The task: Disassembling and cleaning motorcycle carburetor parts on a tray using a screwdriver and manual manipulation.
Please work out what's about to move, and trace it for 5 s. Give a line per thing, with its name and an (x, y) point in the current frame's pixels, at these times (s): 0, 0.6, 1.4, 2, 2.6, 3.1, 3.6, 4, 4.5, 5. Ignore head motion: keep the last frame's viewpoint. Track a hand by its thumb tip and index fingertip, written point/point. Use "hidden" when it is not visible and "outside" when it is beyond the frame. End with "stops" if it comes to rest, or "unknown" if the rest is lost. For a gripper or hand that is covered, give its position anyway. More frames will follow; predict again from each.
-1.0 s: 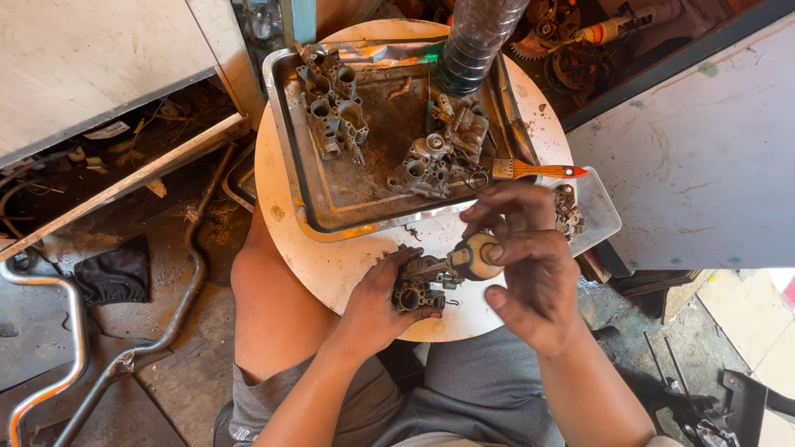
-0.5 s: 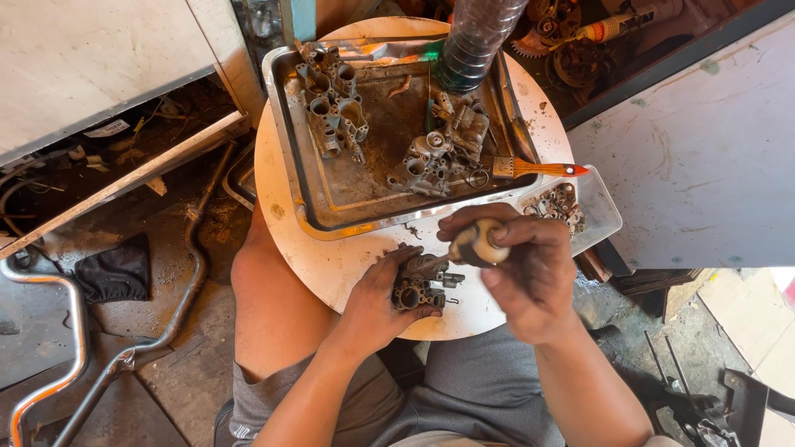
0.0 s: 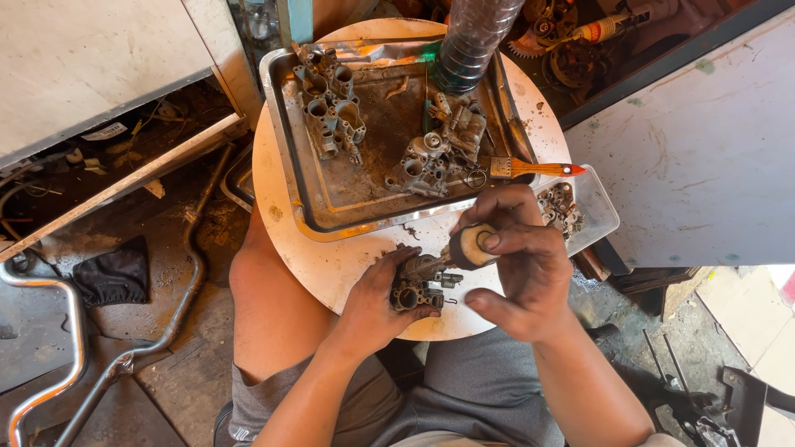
screwdriver with cream and black handle: (467, 248) (465, 245) (469, 241) (472, 269) (467, 263) (460, 266) (467, 265) (595, 233) (560, 223) (530, 231)
small carburetor body with round cap: (417, 284) (417, 284) (418, 282) (423, 284) (419, 280) (429, 283) (430, 286) (442, 281) stops
left hand: (440, 313)/(412, 250) (440, 313)/(414, 249) (401, 284)/(401, 272) (410, 280)/(406, 273) (365, 205)/(354, 196) (446, 303)/(428, 258) (445, 311)/(434, 264) (454, 276)/(458, 253) (452, 266)/(451, 260) (451, 267)/(450, 265)
right hand: (466, 294)/(494, 248) (475, 284)/(487, 251) (465, 271)/(486, 245) (453, 275)/(444, 258) (447, 267)/(449, 256) (449, 270)/(451, 261) (446, 270)/(457, 264) (609, 234)/(622, 212) (571, 201)/(579, 183) (515, 242)/(588, 194)

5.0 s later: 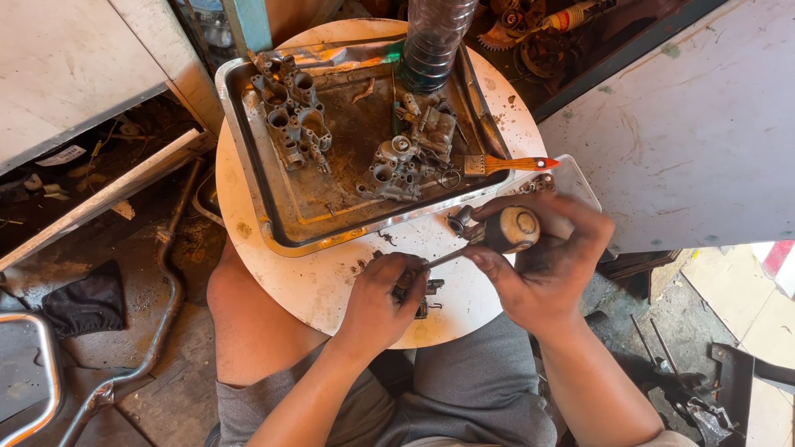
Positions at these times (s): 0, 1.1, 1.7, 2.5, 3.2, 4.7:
screwdriver with cream and black handle: (492, 237) (471, 243) (479, 241) (478, 233) (480, 241) (478, 311)
small carburetor body with round cap: (414, 287) (414, 288) (416, 288) (416, 288) (416, 289) (431, 307)
left hand: (426, 273)/(424, 271) (429, 279)/(421, 266) (430, 279)/(422, 267) (430, 279)/(422, 268) (431, 278)/(421, 268) (428, 267)/(401, 268)
right hand: (478, 249)/(547, 196) (461, 260)/(492, 223) (510, 267)/(522, 247) (501, 261)/(521, 229) (489, 255)/(524, 228) (437, 308)/(433, 297)

